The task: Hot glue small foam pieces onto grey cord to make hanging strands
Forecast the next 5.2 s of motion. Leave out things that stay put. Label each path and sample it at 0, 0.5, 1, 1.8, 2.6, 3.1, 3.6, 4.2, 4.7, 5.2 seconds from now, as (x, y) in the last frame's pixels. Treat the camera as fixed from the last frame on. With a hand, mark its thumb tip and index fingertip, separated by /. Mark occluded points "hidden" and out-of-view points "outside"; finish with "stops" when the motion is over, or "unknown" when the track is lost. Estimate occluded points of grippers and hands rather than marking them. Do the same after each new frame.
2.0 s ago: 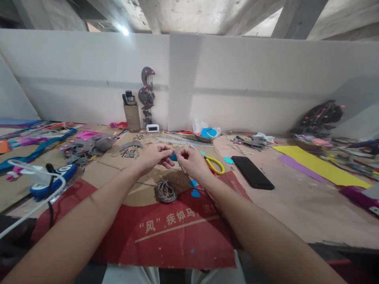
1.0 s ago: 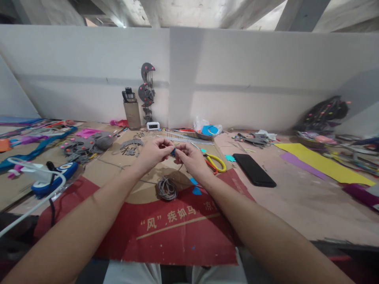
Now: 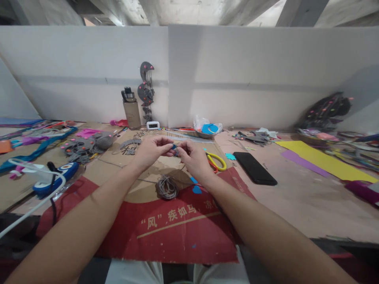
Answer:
small blue foam piece: (174, 147) (167, 140) (142, 127) (157, 131) stops
blue hot glue gun: (176, 154) (176, 154) (181, 147) (186, 139) (183, 137) (181, 135) stops
left hand: (175, 145)/(173, 144) (169, 139)/(168, 139) (142, 124)/(141, 125) (156, 130)/(156, 129) stops
right hand: (178, 148)/(177, 151) (177, 148)/(176, 151) (172, 153)/(171, 162) (188, 150)/(188, 147) unknown

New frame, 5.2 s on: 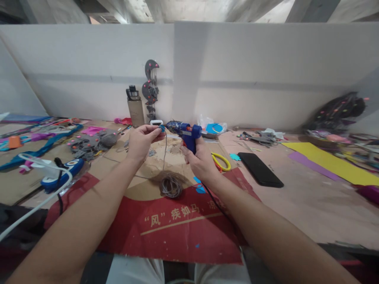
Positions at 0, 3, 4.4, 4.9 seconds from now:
small blue foam piece: (163, 129) (162, 128) (178, 139) (181, 142)
blue hot glue gun: (187, 132) (188, 132) (183, 154) (183, 154)
left hand: (162, 128)/(160, 129) (162, 129)/(160, 128) (181, 140)/(177, 137) (183, 142)/(180, 141)
right hand: (183, 147)/(182, 138) (183, 147)/(183, 137) (182, 140)/(182, 142) (185, 139)/(186, 141)

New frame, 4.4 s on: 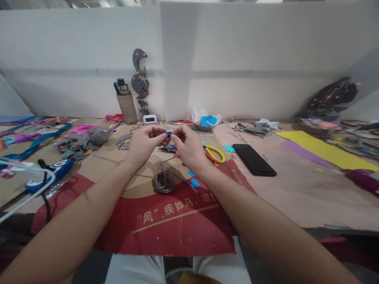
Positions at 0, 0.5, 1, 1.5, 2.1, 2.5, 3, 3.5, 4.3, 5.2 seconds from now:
small blue foam piece: (169, 134) (171, 136) (171, 136) (171, 138) (173, 139) (172, 141) (172, 144) (172, 145) (171, 147) (153, 129)
left hand: (171, 134)/(168, 132) (173, 136)/(171, 135) (172, 136)/(170, 136) (170, 137)/(168, 137) (173, 139)/(175, 137) (170, 134)/(173, 140) (166, 133)/(167, 140) unknown
right hand: (173, 134)/(173, 136) (176, 134)/(177, 135) (176, 133)/(176, 134) (174, 135)/(175, 139) (177, 135)/(178, 139) (176, 137)/(177, 140) (176, 138)/(177, 142) (176, 140)/(177, 144) (173, 144)/(173, 147) (172, 141)/(171, 145)

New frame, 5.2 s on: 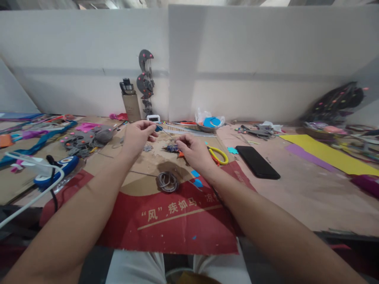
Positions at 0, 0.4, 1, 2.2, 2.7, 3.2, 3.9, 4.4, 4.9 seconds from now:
small blue foam piece: (158, 129) (134, 113) (154, 121) stops
blue hot glue gun: (174, 149) (174, 149) (184, 138) (180, 128) (180, 128) (180, 128) (180, 127) (180, 127) (180, 139)
left hand: (157, 125)/(156, 126) (131, 110)/(130, 112) (151, 119)/(149, 118) (155, 123)/(153, 125) (155, 122)/(153, 125) (154, 122)/(153, 125) (151, 120)/(150, 123) stops
right hand: (177, 141)/(176, 145) (175, 145)/(176, 158) (186, 147)/(187, 144) (178, 141)/(176, 132) (178, 141)/(176, 132) (178, 141)/(176, 130) (178, 141)/(177, 125) (178, 141)/(177, 127) unknown

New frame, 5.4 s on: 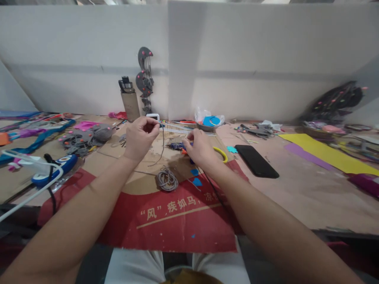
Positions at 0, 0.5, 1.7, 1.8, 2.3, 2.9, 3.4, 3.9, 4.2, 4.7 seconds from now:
small blue foam piece: (162, 125) (170, 131) (172, 134) (172, 134) (173, 134) (174, 136) (173, 137) (175, 138) (175, 140) (178, 140)
left hand: (158, 126)/(160, 125) (166, 130)/(168, 131) (171, 131)/(169, 132) (171, 131)/(169, 132) (172, 131)/(171, 133) (173, 132)/(173, 133) (174, 134)/(171, 135) (176, 136)/(175, 135) (177, 136)/(174, 137) (179, 140)/(180, 137)
right hand: (183, 141)/(188, 140) (173, 134)/(175, 135) (176, 133)/(178, 134) (176, 133)/(176, 134) (177, 133)/(177, 135) (178, 134)/(179, 137) (177, 135)/(177, 139) (179, 136)/(181, 139) (178, 137)/(179, 140) (181, 138)/(182, 141)

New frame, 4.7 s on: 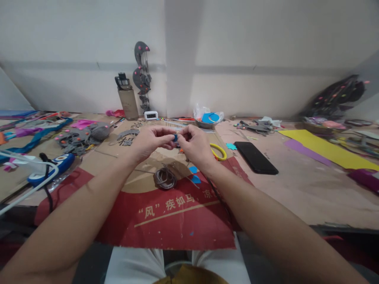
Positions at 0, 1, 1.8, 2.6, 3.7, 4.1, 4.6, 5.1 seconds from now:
small blue foam piece: (176, 137) (174, 136) (144, 116) (146, 116) (152, 119) stops
blue hot glue gun: (178, 147) (178, 147) (178, 147) (183, 134) (177, 125) stops
left hand: (176, 138)/(178, 134) (176, 136)/(175, 134) (143, 113)/(142, 114) (146, 116)/(145, 116) (152, 118)/(150, 119) stops
right hand: (179, 136)/(180, 138) (178, 134)/(179, 138) (158, 157)/(153, 158) (185, 144)/(185, 139) (174, 139)/(172, 133) stops

